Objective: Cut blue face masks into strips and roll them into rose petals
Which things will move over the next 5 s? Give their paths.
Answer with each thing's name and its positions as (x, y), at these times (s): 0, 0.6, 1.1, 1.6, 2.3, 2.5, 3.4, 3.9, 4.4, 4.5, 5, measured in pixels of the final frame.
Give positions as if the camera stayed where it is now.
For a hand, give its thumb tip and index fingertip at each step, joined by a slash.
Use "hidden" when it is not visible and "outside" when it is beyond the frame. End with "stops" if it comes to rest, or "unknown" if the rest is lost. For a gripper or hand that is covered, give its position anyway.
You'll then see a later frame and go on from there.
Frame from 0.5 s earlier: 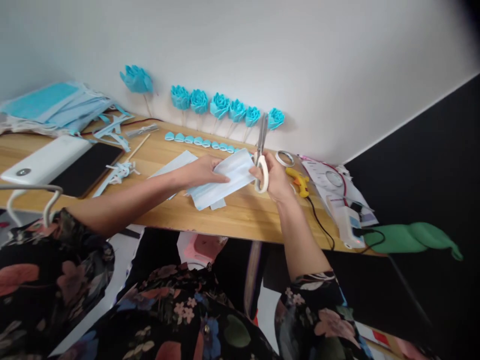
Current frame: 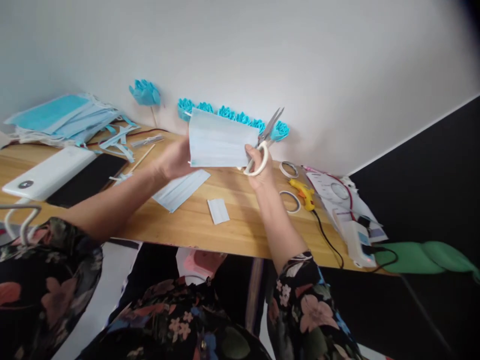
pale blue pleated face mask: (221, 140) (204, 125) (183, 118) (191, 129) (190, 128) (190, 127) (187, 132) (188, 131) (186, 128) (185, 127) (190, 131)
white-handled scissors: (262, 145) (254, 153) (226, 167) (229, 165) (231, 162) stops
left hand: (213, 144)/(222, 145) (228, 142)/(220, 145) (211, 127)/(205, 145) (219, 143)/(212, 161) (218, 145)/(207, 161) (218, 144)/(208, 160) (215, 145)/(208, 161) (210, 139)/(207, 158) (209, 139)/(206, 155) (209, 139)/(205, 156) (213, 143)/(206, 161)
right hand: (245, 143)/(250, 143) (249, 152)/(241, 151) (221, 169)/(215, 165) (224, 166)/(217, 164) stops

